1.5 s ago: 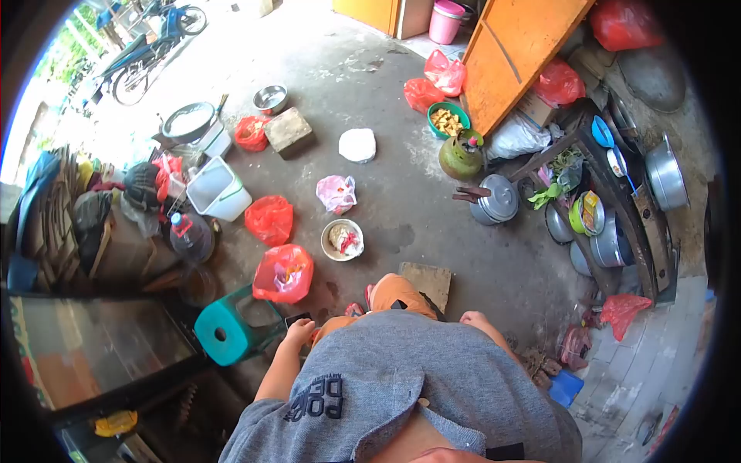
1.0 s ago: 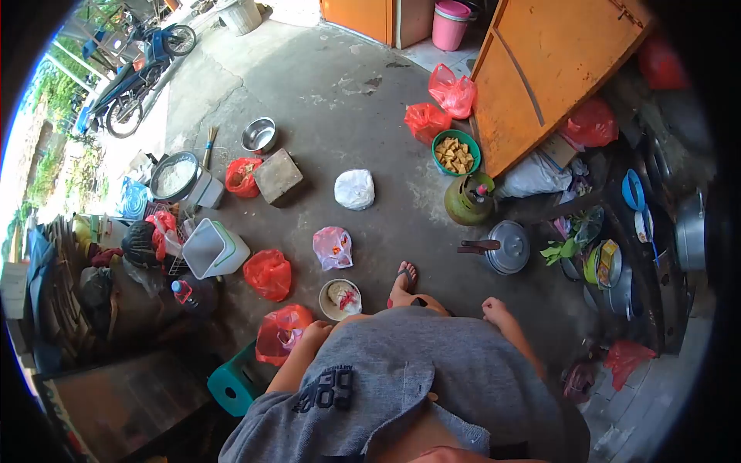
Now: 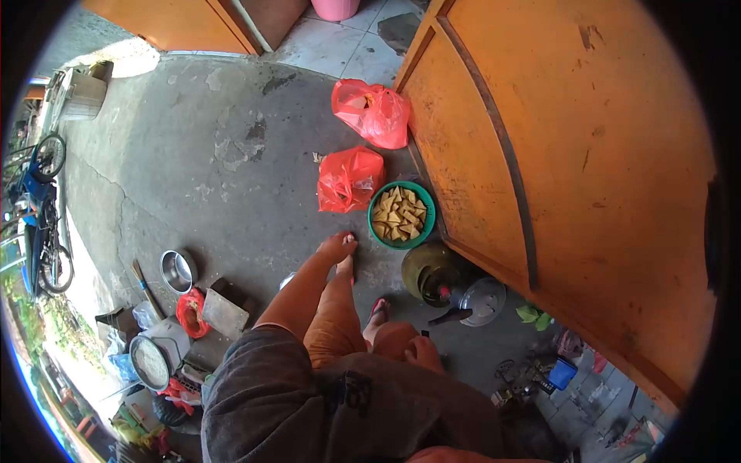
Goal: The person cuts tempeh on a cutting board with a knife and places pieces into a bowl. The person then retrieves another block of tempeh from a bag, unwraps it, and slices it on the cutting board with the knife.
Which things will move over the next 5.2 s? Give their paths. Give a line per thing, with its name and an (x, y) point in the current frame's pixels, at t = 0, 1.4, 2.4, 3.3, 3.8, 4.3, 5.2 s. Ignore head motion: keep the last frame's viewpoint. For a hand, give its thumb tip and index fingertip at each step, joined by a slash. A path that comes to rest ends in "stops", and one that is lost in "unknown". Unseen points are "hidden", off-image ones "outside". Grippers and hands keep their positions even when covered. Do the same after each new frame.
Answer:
red plastic bag: (350, 179) (391, 208) outside outside outside outside outside
left hand: (355, 246)/(345, 234) (395, 242)/(406, 206) outside outside outside outside outside
right hand: (405, 351)/(409, 341) (399, 322)/(400, 311) (441, 457)/(445, 449) (499, 456)/(502, 452) outside outside outside

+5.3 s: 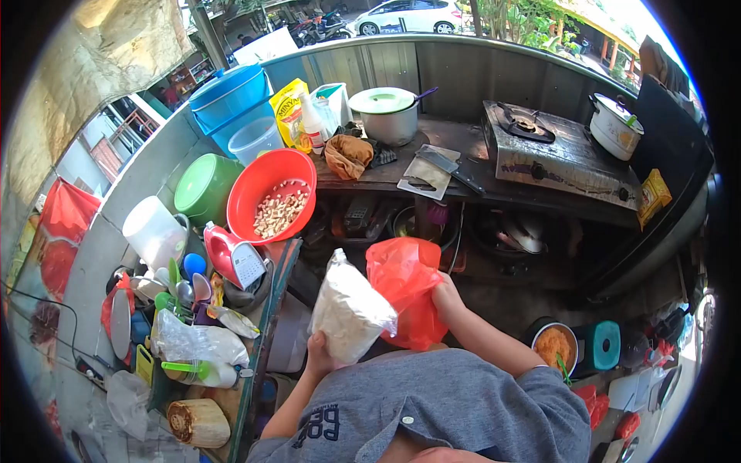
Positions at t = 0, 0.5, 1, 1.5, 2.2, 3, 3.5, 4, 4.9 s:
red plastic bag: (408, 289) (371, 78) (380, 72) (387, 78) stops
white tempeh block: (350, 310) (352, 244) (360, 227) (369, 187) (421, 173) (422, 173) (424, 171) (425, 163) (416, 158)
clear plastic wrapper: (350, 307) (348, 259) (356, 243) (364, 206) (415, 191) (413, 192) (414, 191) (416, 182) (415, 181)
black-handled cleaver: (447, 166) (447, 166) (447, 166) (447, 166) (447, 166) (433, 161) (428, 153) (446, 150) (444, 156)
left hand: (324, 337)/(348, 309) (335, 256)/(350, 250) (345, 235)/(356, 237) (364, 189)/(358, 194) (420, 158)/(414, 158) (415, 153)/(413, 154) (414, 149)/(412, 150) (409, 151)/(409, 154) (422, 159)/(409, 157)
right hand: (422, 275)/(411, 271) (391, 46)/(381, 44) (390, 51)/(385, 49) (414, 68)/(420, 59) (468, 188)/(465, 172) (454, 174)/(453, 170) (449, 167)/(445, 168) (442, 163)/(439, 147) (432, 160)/(434, 155)

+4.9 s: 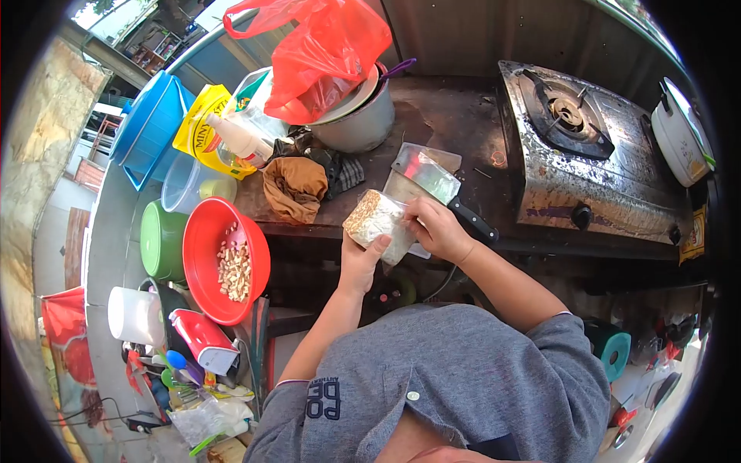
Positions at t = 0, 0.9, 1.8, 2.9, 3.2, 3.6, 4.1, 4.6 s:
white tempeh block: (380, 225) (297, 240) (387, 263) (386, 219) (393, 209) (394, 207) stops
clear plastic wrapper: (390, 225) (404, 182) (414, 111) stops
black-handled cleaver: (438, 185) (438, 185) (438, 185) (451, 188) (427, 193) (417, 197) stops
left hand: (388, 234)/(372, 211) (275, 246)/(289, 227) (374, 244)/(392, 244) (394, 214)/(388, 192) (396, 214)/(387, 189) (398, 221)/(393, 193) stops
right hand: (409, 223)/(410, 215) (443, 189)/(449, 186) (462, 222)/(458, 197) (471, 237)/(474, 215) (457, 245)/(459, 217) (446, 252)/(448, 222) (443, 245)/(449, 225) (442, 244)/(445, 226)

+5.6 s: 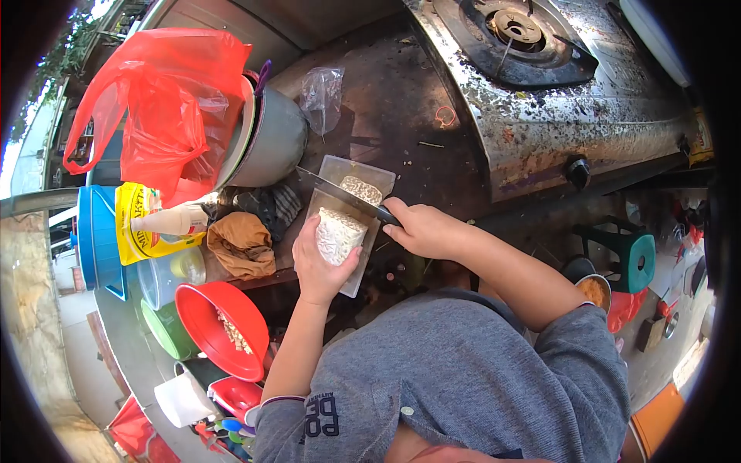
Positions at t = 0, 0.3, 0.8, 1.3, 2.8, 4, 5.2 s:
black-handled cleaver: (350, 199) (357, 216) (364, 200) (347, 233) (347, 234) (337, 229) (340, 207)
single tempeh slice: (361, 190) (391, 145) stops
left hand: (356, 252)/(318, 218) (352, 262)/(305, 234) (354, 244)/(326, 218) (349, 244)/(329, 226) (349, 244)/(330, 229) (348, 242)/(329, 233) (344, 253)/(326, 237)
right hand: (388, 229)/(390, 209) (402, 254)/(404, 231) (412, 243)/(417, 218) (402, 275)/(407, 250) (399, 268)/(396, 239) (388, 261)/(393, 241) (383, 238)/(384, 216)

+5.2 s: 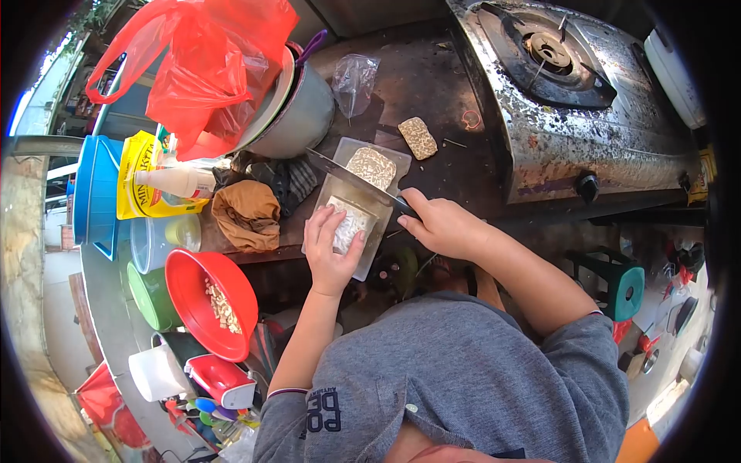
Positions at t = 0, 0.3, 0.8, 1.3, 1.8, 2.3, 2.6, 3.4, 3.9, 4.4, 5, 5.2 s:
white tempeh block: (350, 225) (348, 228) (347, 214) (342, 231) (340, 244) (336, 241) (337, 229) (334, 239) (333, 241) (294, 256) (328, 287) (328, 287)
black-handled cleaver: (365, 185) (360, 221) (356, 215) (354, 188) (356, 210) (350, 226) (348, 219) (348, 228) (349, 216) (357, 172) (453, 167) (452, 180)
stack of tempeh slices: (372, 168) (372, 168) (372, 168) (372, 168) (372, 168) (372, 168) (372, 168) (372, 168) (372, 168) (372, 168) (372, 184) (369, 181)
left hand: (358, 234)/(344, 214) (359, 233)/(343, 214) (360, 232)/(344, 214) (361, 233)/(343, 217) (358, 232)/(342, 217) (358, 232)/(342, 218) (358, 231)/(341, 216) (358, 233)/(341, 221) (364, 235)/(335, 214) (322, 236)/(282, 211) (354, 212)/(387, 154) (356, 222)/(368, 178)
right hand: (403, 221)/(405, 200) (410, 257)/(418, 239) (400, 248)/(407, 234) (393, 219)/(395, 198) (391, 237)/(397, 219) (400, 261)/(408, 242) (393, 251)/(401, 237) (398, 265)/(406, 247) (386, 245)/(393, 230) (395, 216)/(397, 211) (489, 245)/(481, 224) (486, 254)/(482, 230)

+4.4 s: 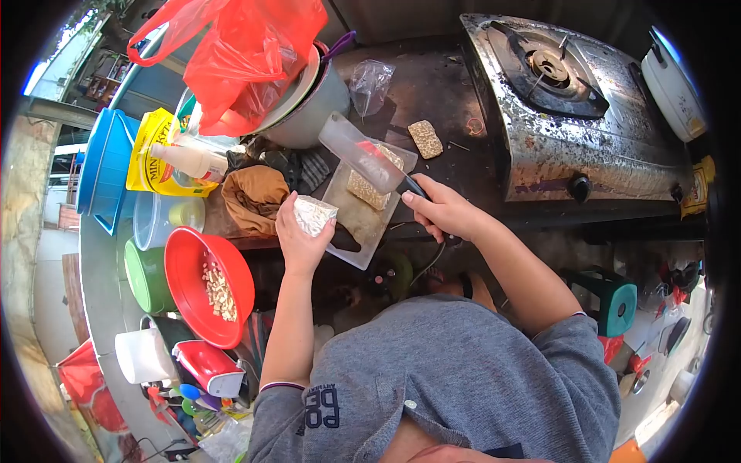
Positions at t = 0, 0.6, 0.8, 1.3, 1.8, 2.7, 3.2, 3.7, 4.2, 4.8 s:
black-handled cleaver: (370, 160) (458, 158) (457, 171) (439, 171) (416, 173) (400, 178) (397, 164) (382, 167) (369, 185) (365, 179)
left hand: (329, 222)/(294, 193) (362, 202)/(397, 151) (363, 211)/(378, 171) (371, 197)/(382, 159) (381, 185)/(361, 152) (374, 189)/(353, 164) (368, 180)/(357, 175) (360, 178)/(347, 172) stops
right hand: (403, 201)/(404, 200) (489, 229)/(482, 212) (486, 239)/(482, 220) (471, 238)/(471, 219) (443, 223)/(452, 207) (434, 213)/(440, 196) (423, 200)/(431, 185) (416, 214)/(424, 194) (405, 226)/(418, 212) (394, 213)/(405, 201)

